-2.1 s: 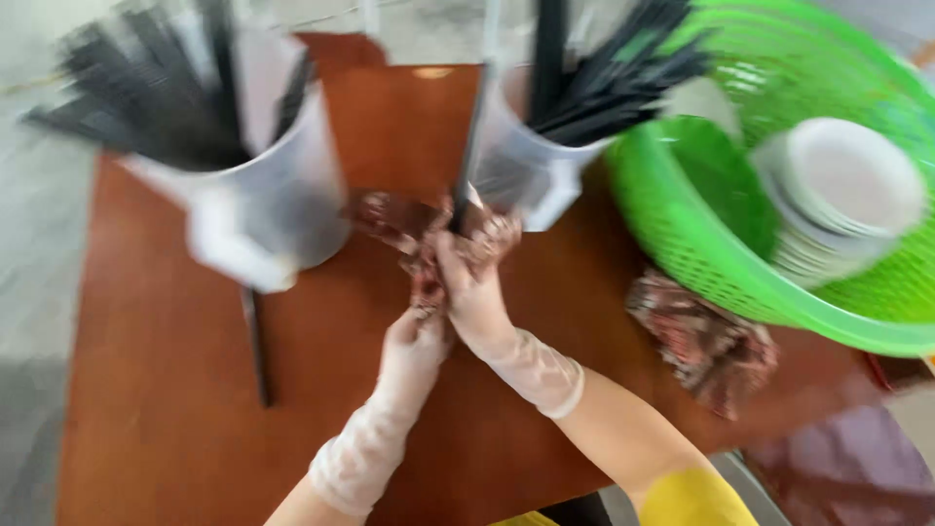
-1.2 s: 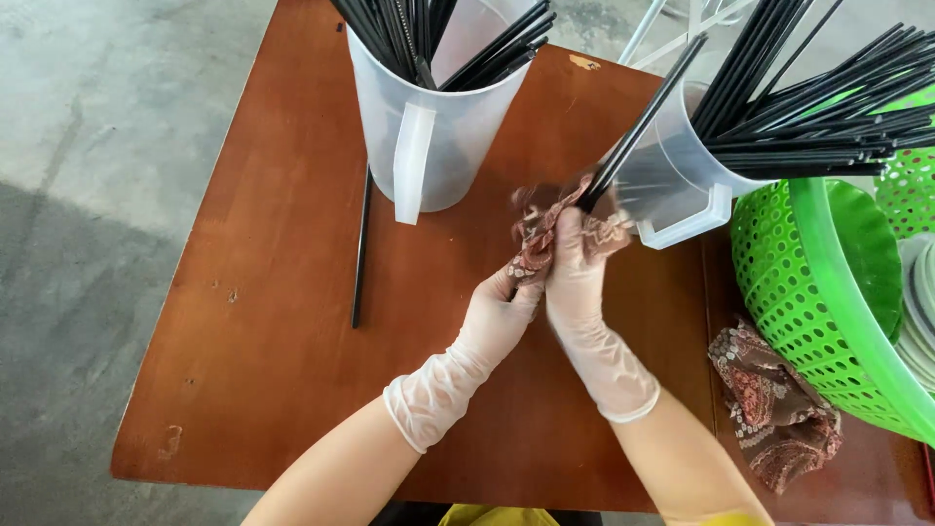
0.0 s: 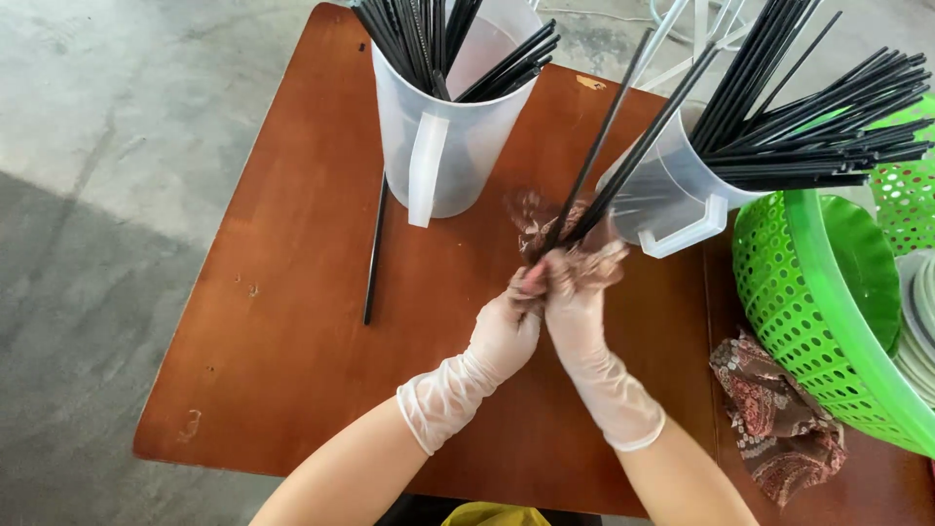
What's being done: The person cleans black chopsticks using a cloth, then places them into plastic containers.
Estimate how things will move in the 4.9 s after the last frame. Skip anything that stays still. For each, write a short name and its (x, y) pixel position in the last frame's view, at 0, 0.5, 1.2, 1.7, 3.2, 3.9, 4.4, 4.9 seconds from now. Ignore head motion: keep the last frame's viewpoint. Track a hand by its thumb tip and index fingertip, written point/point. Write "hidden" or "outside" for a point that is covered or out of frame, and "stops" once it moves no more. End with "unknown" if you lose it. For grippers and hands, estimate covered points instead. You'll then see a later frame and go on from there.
brown patterned cloth: (567, 253) (803, 177) (588, 296) (598, 306) (568, 298) (565, 271) (564, 271) (575, 273)
bunch of black chopsticks: (599, 183) (669, 262) (592, 248) (581, 266) hidden hidden hidden hidden
bunch of black chopsticks: hidden hidden hidden hidden hidden (476, 43) (482, 42) outside
left hand: (540, 299)/(546, 284) (566, 326)/(559, 318) (546, 327)/(559, 287) (609, 293)/(613, 251) (850, 124)/(860, 11) outside outside outside
right hand: (553, 252)/(554, 247) (808, 171)/(812, 153) (553, 288)/(571, 270) (558, 293)/(562, 275) (534, 285)/(542, 257) (544, 281)/(546, 262) (545, 280)/(545, 265) (554, 276)/(562, 247)

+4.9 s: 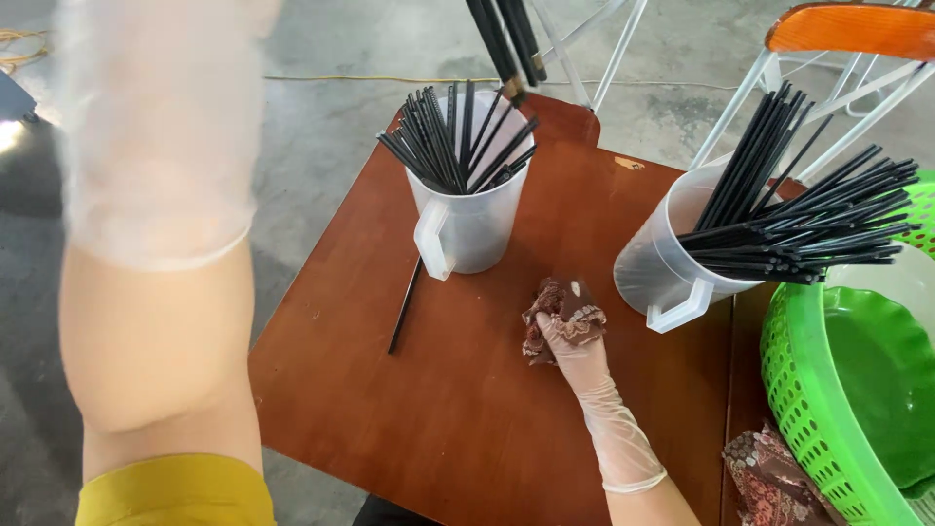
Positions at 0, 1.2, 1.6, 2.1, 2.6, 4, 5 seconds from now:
brown patterned cloth: (564, 317) (582, 357) (573, 360) (533, 337) (636, 195) (537, 291) (533, 300)
bunch of black chopsticks: (504, 32) (634, 312) (617, 308) (571, 281) (577, 279) (557, 244) (547, 261)
left hand: (503, 28)/(514, 22) (542, 388)/(541, 326) (533, 371)/(532, 346) (517, 353)/(532, 343) (537, 353)/(532, 363) (525, 343)/(525, 330) (517, 337)/(515, 321)
right hand: (542, 317)/(556, 292) (549, 323)/(575, 326) (540, 335)/(572, 329) (530, 344)/(529, 319) (634, 190)/(613, 189) (543, 263)/(537, 256) (517, 309)/(537, 290)

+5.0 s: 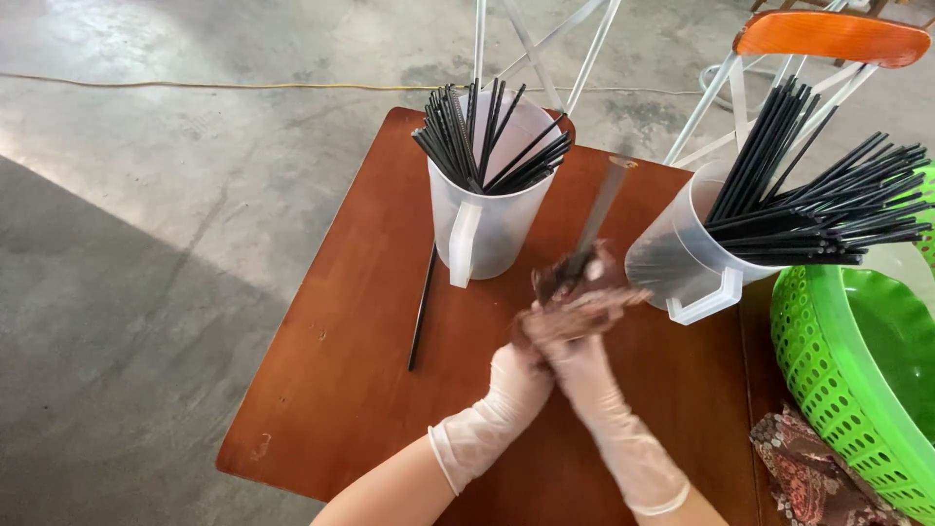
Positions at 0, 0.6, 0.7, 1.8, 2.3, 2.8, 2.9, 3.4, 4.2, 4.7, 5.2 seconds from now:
brown patterned cloth: (573, 302) (683, 174) (659, 187) (562, 303) (593, 307) (566, 314) (570, 312) (561, 308) (525, 279) (546, 305) (552, 303)
bunch of black chopsticks: (580, 263) (619, 274) (608, 281) (590, 262) (653, 280) (531, 248) (541, 248) (640, 110) hidden hidden hidden
left hand: (552, 341)/(548, 325) (571, 361)/(557, 354) (568, 359)/(555, 352) (555, 360)/(555, 343) (551, 323)/(539, 278) (569, 265)/(570, 274) (569, 260)/(569, 274) (669, 157)/(667, 176) (715, 198)/(683, 141) (453, 218)/(456, 200) (470, 157)/(464, 145)
right hand: (559, 313)/(574, 292) (706, 159)/(673, 152) (670, 179)/(639, 176) (549, 292)/(556, 272) (574, 305)/(590, 291) (525, 312)/(535, 292) (522, 307)/(535, 291) (528, 308)/(539, 297) (518, 304)/(527, 279) (533, 302)/(536, 292) (538, 300)/(540, 291)

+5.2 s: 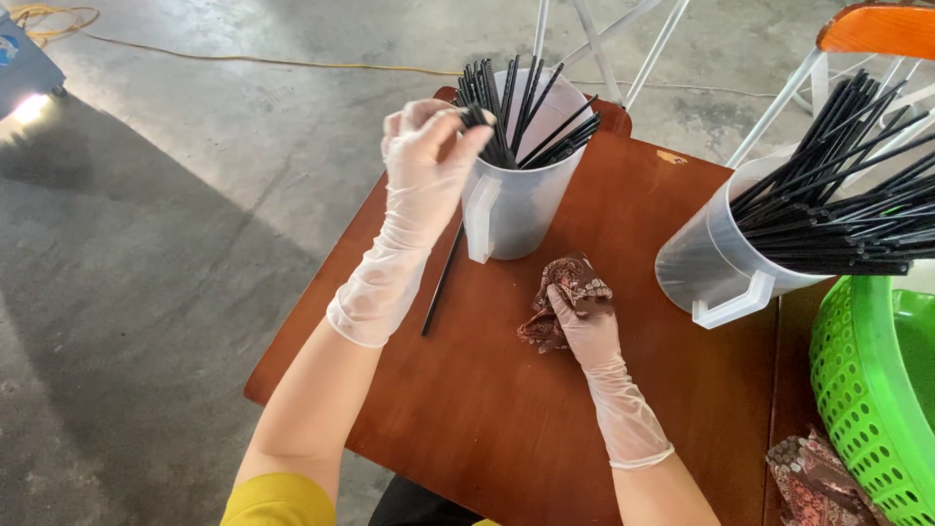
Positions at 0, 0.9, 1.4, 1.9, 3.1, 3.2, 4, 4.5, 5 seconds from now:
brown patterned cloth: (567, 297) (566, 297) (575, 298) (664, 301) (629, 311) (630, 310) (620, 272) (721, 280) (593, 309)
bunch of black chopsticks: (485, 131) (528, 153) (525, 79) (600, 292) (670, 311) (667, 301) (585, 219) (697, 307) (677, 254)
left hand: (485, 136)/(481, 123) (546, 164)/(552, 151) outside (616, 305)/(628, 294) (586, 346)/(564, 262) (581, 335)/(565, 262) (544, 293)/(560, 316) (598, 365)/(599, 362) (560, 329)/(569, 320)
right hand: (552, 292)/(556, 284) (552, 292)/(558, 282) (567, 286)/(567, 279) (661, 292)/(676, 272) (591, 297)/(592, 282) (599, 289)/(600, 274) (613, 279)/(581, 264) (763, 283)/(726, 270) (588, 306)/(601, 280)

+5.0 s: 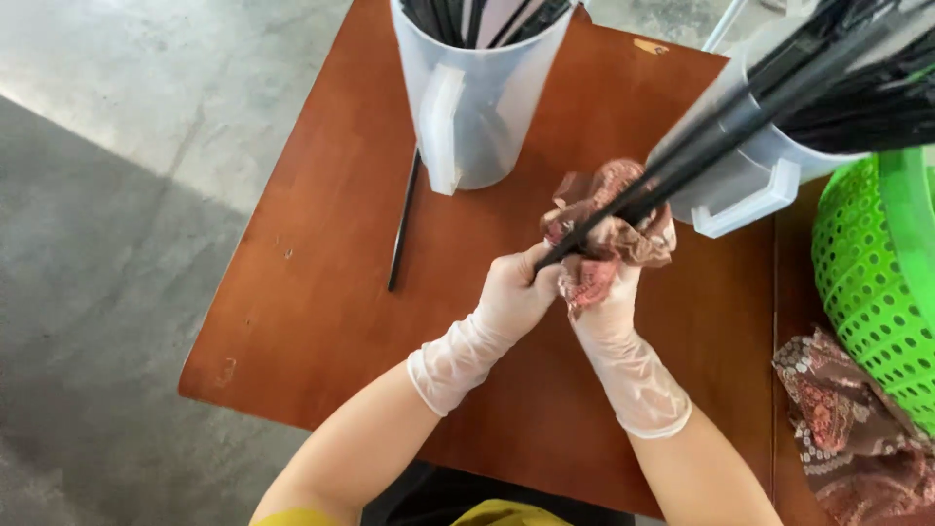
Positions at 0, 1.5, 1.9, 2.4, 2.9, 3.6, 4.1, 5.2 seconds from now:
brown patterned cloth: (606, 234) (899, 248) outside (604, 224) (678, 221) (903, 274) (573, 257) outside
bunch of black chopsticks: (701, 150) (773, 313) (764, 309) (534, 154) (700, 157) (628, 175) (521, 138) (720, 172)
left hand: (562, 266)/(570, 254) (625, 331)/(599, 319) (618, 317)/(592, 302) (529, 240)/(543, 248) (587, 290)/(585, 300) (569, 281)/(560, 296) (528, 250)/(546, 256) (589, 265)/(567, 264)
right hand: (602, 230)/(610, 198) outside/(905, 200) outside (570, 233)/(576, 210) (702, 196)/(688, 184) outside (564, 295)/(550, 239) outside

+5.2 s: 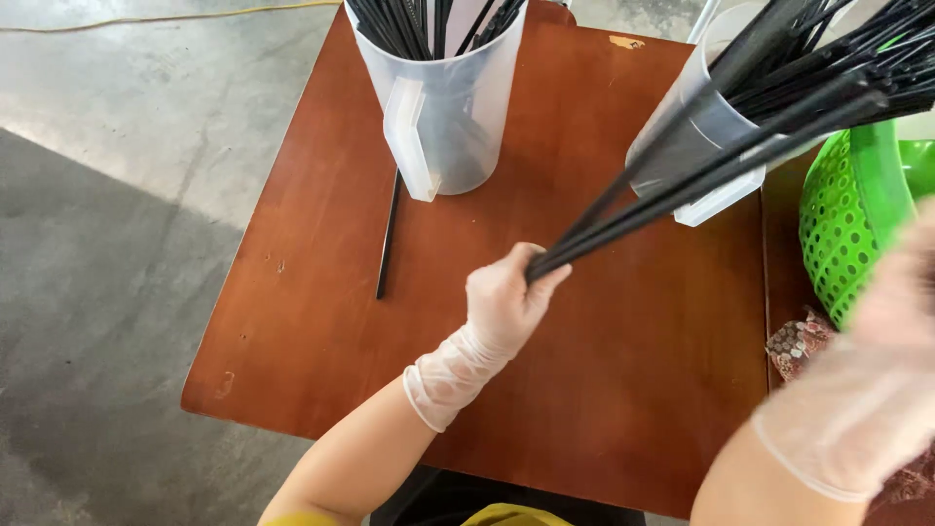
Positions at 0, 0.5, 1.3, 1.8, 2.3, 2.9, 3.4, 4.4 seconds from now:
brown patterned cloth: (926, 270) (542, 247) (615, 238) (668, 232) (556, 245) (576, 233) (567, 247) (551, 280)
bunch of black chopsticks: (687, 168) (623, 152) (728, 256) (674, 222) (535, 278) (628, 201) (650, 184) (543, 148)
left hand: (567, 265)/(547, 265) (521, 251)/(522, 238) (591, 301)/(570, 292) (574, 302)/(575, 292) (553, 240)/(555, 225) (554, 267)/(571, 245) (547, 272)/(559, 248) (592, 128)/(595, 153)
right hand: outside (505, 231)/(514, 222) unknown

